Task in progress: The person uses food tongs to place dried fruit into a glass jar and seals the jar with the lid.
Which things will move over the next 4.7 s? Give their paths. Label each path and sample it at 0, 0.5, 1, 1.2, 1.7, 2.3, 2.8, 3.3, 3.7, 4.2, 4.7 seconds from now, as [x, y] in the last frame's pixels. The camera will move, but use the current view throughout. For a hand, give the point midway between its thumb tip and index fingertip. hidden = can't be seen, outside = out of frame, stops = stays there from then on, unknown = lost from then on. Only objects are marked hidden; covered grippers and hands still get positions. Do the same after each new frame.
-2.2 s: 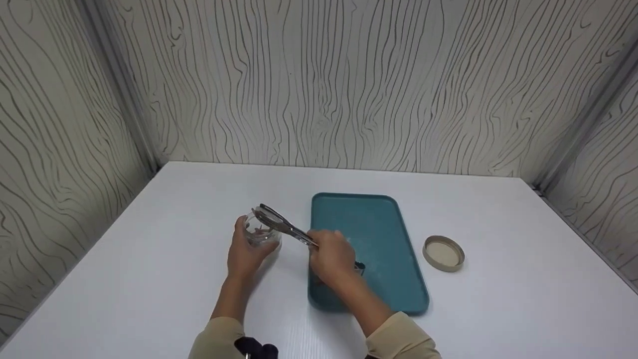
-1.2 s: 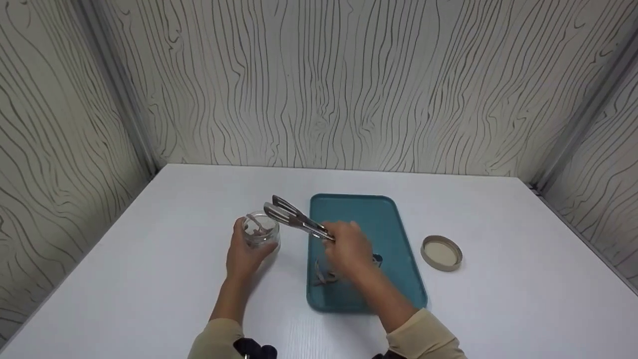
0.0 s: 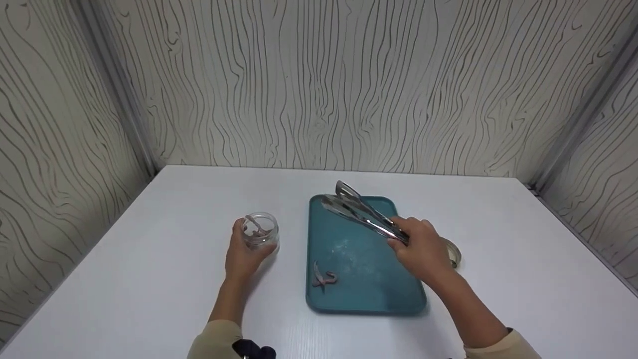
metal food tongs: [387, 226] [397, 253] [395, 282] [393, 285] [386, 284] [395, 286] [406, 280] [421, 263] [414, 244] [380, 218] [340, 215]
dried fruit strip: [326, 281] [326, 281] [326, 281] [326, 281] [326, 281] [330, 278] [340, 270] [350, 247] [343, 225] [309, 198] [274, 196]
right hand: [395, 239] [410, 267] [408, 294] [403, 296] [398, 296] [406, 299] [420, 294] [434, 278] [427, 259] [393, 232] [351, 227]

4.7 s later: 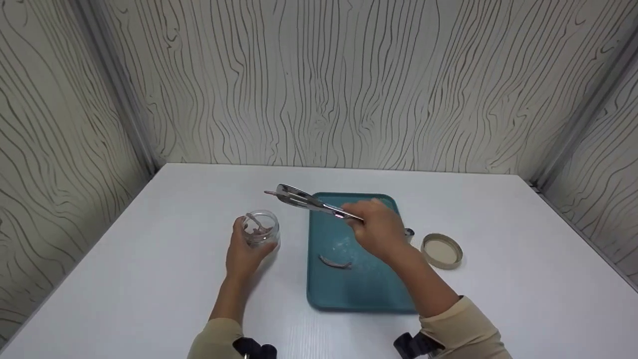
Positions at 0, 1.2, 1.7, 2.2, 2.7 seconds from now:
metal food tongs: [341, 212] [310, 233] [309, 233] [312, 232] [318, 224]
dried fruit strip: [274, 193] [255, 217] hidden hidden hidden
right hand: [352, 224] [321, 245] [319, 245] [324, 246] [329, 236]

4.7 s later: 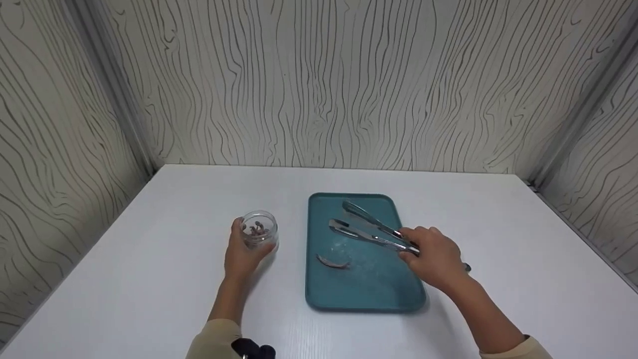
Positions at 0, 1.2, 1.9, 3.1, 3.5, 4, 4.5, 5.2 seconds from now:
metal food tongs: [396, 238] [389, 270] [389, 270] [347, 220] [323, 217] [309, 229] [305, 234] [306, 235]
curved dried fruit strip: [331, 264] [331, 264] [329, 259] [284, 197] [263, 193] [252, 207] [251, 216] [250, 221]
right hand: [406, 254] [400, 284] [400, 284] [356, 233] [332, 231] [318, 243] stops

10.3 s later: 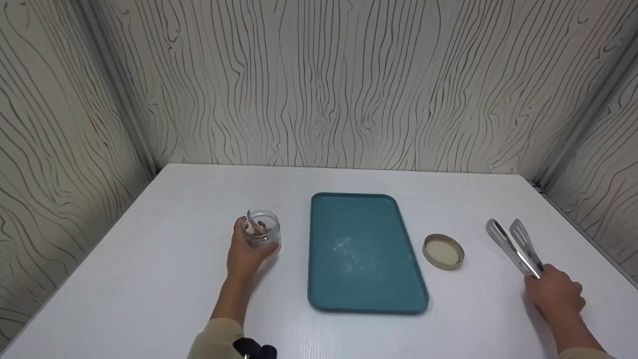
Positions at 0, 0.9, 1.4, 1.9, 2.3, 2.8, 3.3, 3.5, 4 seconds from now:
small glass jar: [262, 229] [262, 230] [262, 230] [263, 229] [271, 226] [291, 221] [321, 222] [332, 224] [354, 228]
beige jar lid: [443, 251] [443, 251] [443, 251] [437, 247] [443, 243] [443, 219] [433, 196] [422, 186] [399, 181]
curved dried fruit strip: [253, 222] [253, 222] [253, 222] [253, 222] [264, 220] [285, 214] [318, 216] [328, 217] [352, 222]
left hand: [270, 238] [270, 238] [270, 238] [271, 237] [280, 234] [301, 229] [331, 231] [339, 231] [364, 236]
right hand: [541, 287] [514, 243] [449, 238] [440, 251] [446, 246] [447, 221] [432, 198] [419, 190] [400, 175]

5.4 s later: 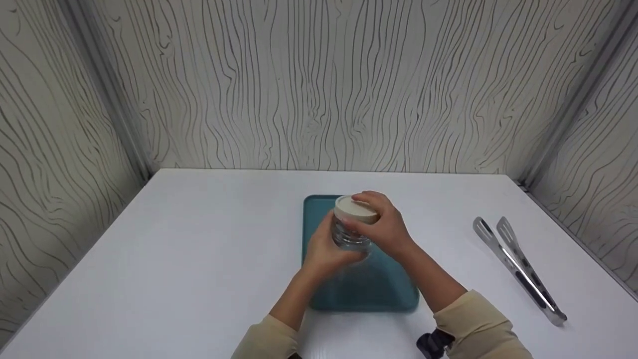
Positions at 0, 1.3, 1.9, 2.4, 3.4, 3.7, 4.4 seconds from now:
small glass jar: [351, 236] [354, 248] stops
beige jar lid: [355, 209] [351, 224] [352, 226] stops
left hand: [362, 237] [367, 243] [370, 245] stops
right hand: [356, 218] [353, 235] [356, 238] stops

